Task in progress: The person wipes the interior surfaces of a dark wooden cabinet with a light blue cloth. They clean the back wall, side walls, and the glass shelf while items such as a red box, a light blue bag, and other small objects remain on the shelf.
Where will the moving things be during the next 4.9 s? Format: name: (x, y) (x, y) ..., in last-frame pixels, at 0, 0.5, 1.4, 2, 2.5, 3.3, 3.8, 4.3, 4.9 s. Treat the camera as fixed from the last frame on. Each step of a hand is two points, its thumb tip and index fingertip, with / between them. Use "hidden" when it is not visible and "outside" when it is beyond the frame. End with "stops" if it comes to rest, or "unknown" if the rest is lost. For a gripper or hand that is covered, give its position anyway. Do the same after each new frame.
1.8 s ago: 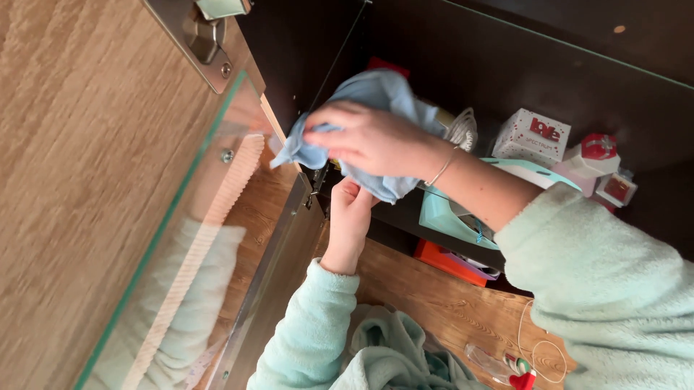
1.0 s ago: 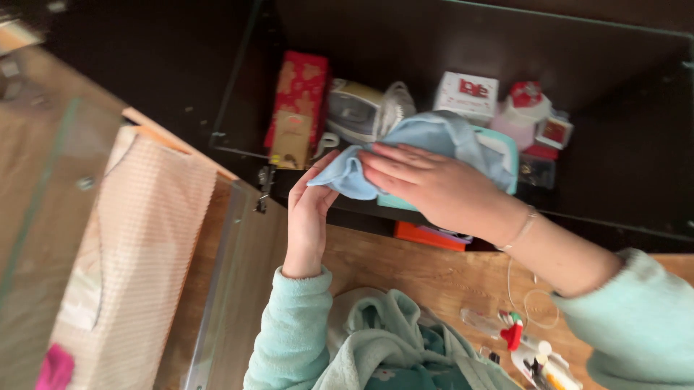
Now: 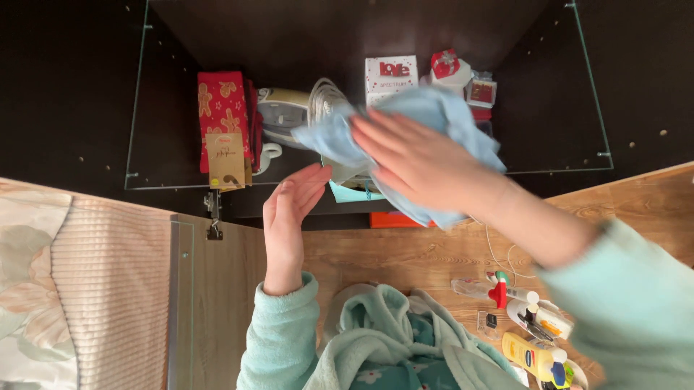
light blue cloth: (418, 146) (546, 85) (549, 105) (525, 86) (524, 91) (526, 124) (497, 82) (423, 145) (398, 77)
right hand: (375, 169)/(354, 129) (500, 56)/(526, 22) (529, 40)/(572, 7) (511, 13)/(512, 10) (507, 6)/(552, 28) (470, 75)/(487, 35) (457, 8)/outside (357, 155)/(332, 109) (324, 46)/(320, 5)

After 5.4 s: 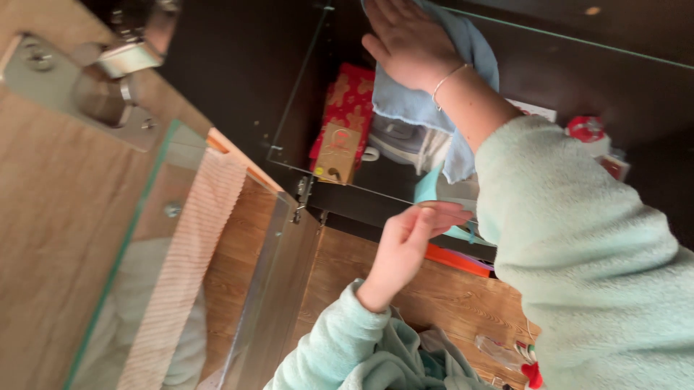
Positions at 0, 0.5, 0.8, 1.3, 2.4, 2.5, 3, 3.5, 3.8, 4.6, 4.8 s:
light blue cloth: (434, 81) (416, 86) (404, 89) (378, 154) (682, 252) outside (638, 223) outside outside outside outside
left hand: (432, 207)/(463, 214) (338, 185)/(358, 173) (327, 180)/(345, 167) (334, 183)/(348, 174) (444, 213)/(462, 191) (455, 224)/(478, 199) (474, 223)/(487, 210) (478, 225)/(488, 210) (482, 224)/(493, 211) (476, 226)/(490, 213) (474, 225)/(487, 211)

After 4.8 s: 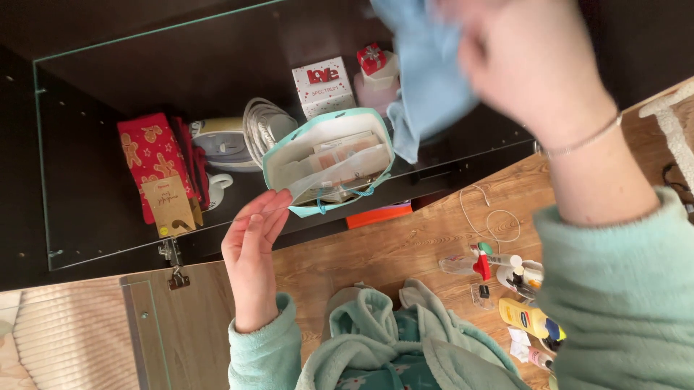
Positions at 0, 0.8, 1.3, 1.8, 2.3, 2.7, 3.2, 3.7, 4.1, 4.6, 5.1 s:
light blue cloth: (428, 67) (470, 100) (449, 42) (420, 108) (454, 41) (433, 26) (329, 52) (339, 163) (474, 83) (429, 141) (444, 39)
left hand: (258, 216)/(272, 194) (257, 215)/(274, 198) (259, 215)/(276, 196) (259, 214)/(274, 195) (261, 214)/(278, 195) (262, 214)/(278, 194) (259, 215)/(276, 195) (262, 215)/(276, 193) (262, 211)/(281, 195) (260, 212)/(284, 205) (261, 212)/(285, 201)
right hand: (477, 34)/(437, 14) (432, 107)/(485, 60) (417, 18)/outside (411, 140)/(375, 82) (424, 23)/outside outside (267, 49)/(291, 3) (311, 188)/(275, 151) (453, 73)/(479, 31) (389, 152)/(376, 108) (407, 9)/outside

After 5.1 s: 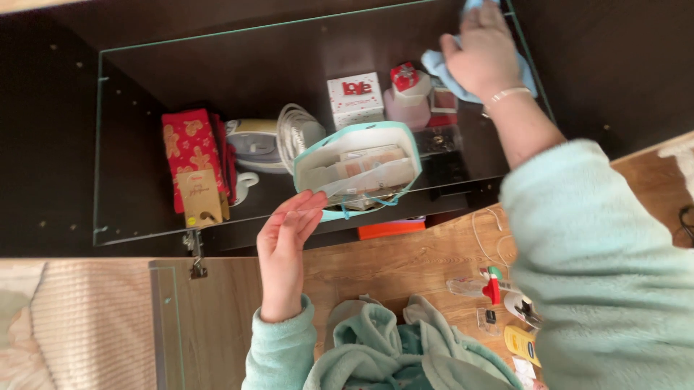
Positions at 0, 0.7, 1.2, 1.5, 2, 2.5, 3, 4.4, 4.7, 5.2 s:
light blue cloth: (477, 65) (475, 134) (335, 167) (458, 148) (412, 60) (254, 85) (169, 88) (496, 58) (504, 113) (486, 52)
left hand: (294, 210)/(316, 203) (291, 212)/(309, 196) (287, 213)/(301, 198) (289, 214)/(307, 201) (179, 230)/(197, 215) (177, 233)/(199, 217) (172, 233)/(196, 215) (213, 228)/(233, 211) stops
right hand: (446, 34)/(473, 10) (446, 131)/(434, 113) (302, 188)/(277, 156) (428, 155)/(408, 121) (382, 53)/(385, 23) (208, 80)/(200, 51) (117, 94)/(102, 68) (477, 37)/(495, 16) (480, 94)/(499, 69) (454, 24)/(493, 7)

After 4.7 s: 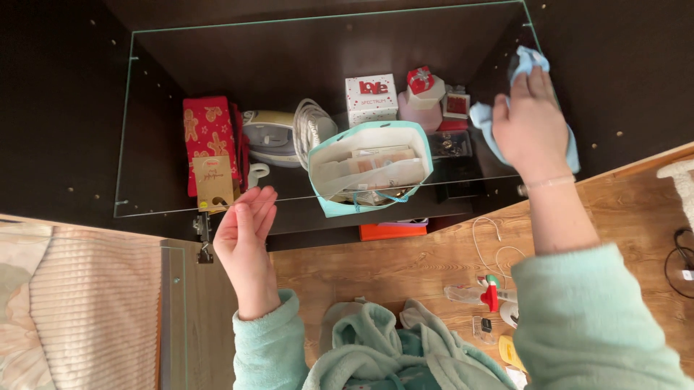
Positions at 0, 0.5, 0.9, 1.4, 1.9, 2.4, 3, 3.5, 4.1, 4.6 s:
light blue cloth: (524, 117) (506, 59) (502, 52) (357, 67) (207, 75) (188, 93) (314, 74) (500, 74) (439, 105) (240, 78)
left hand: (239, 205)/(258, 191) (240, 206)/(258, 194) (244, 209)/(258, 196) (243, 211)/(261, 199) (240, 208)/(264, 200) (239, 208)/(265, 201) (245, 210)/(266, 207) (247, 209)/(261, 204) (247, 205)/(260, 201) (218, 237)/(220, 213)
right hand: (502, 97)/(520, 74) (477, 30)/(515, 16) (476, 23)/(504, 9) (315, 57)/(331, 25) (154, 73)/(148, 43) (150, 104)/(122, 82) (281, 62)/(279, 39) (491, 38)/(497, 55) (400, 87)/(418, 58) (192, 62)/(212, 62)

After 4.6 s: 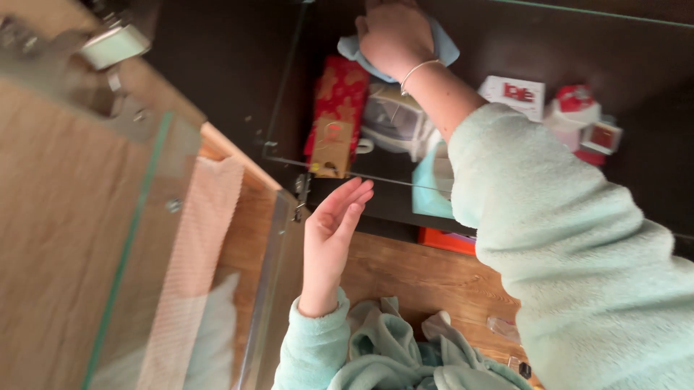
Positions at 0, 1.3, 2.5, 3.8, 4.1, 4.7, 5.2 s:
light blue cloth: (396, 46) (492, 177) outside (684, 195) (657, 95) outside (598, 185)
left hand: (358, 204)/(359, 180) (418, 210)/(422, 172) (545, 256)/(560, 240) (499, 197)/(514, 181) (498, 196)/(512, 184) (501, 196)/(514, 184) (486, 216)/(496, 215)
right hand: (359, 17)/(373, 22) (454, 179)/(443, 155) outside (664, 223)/(657, 196) (639, 119)/(632, 84) outside (603, 215)/(584, 186)

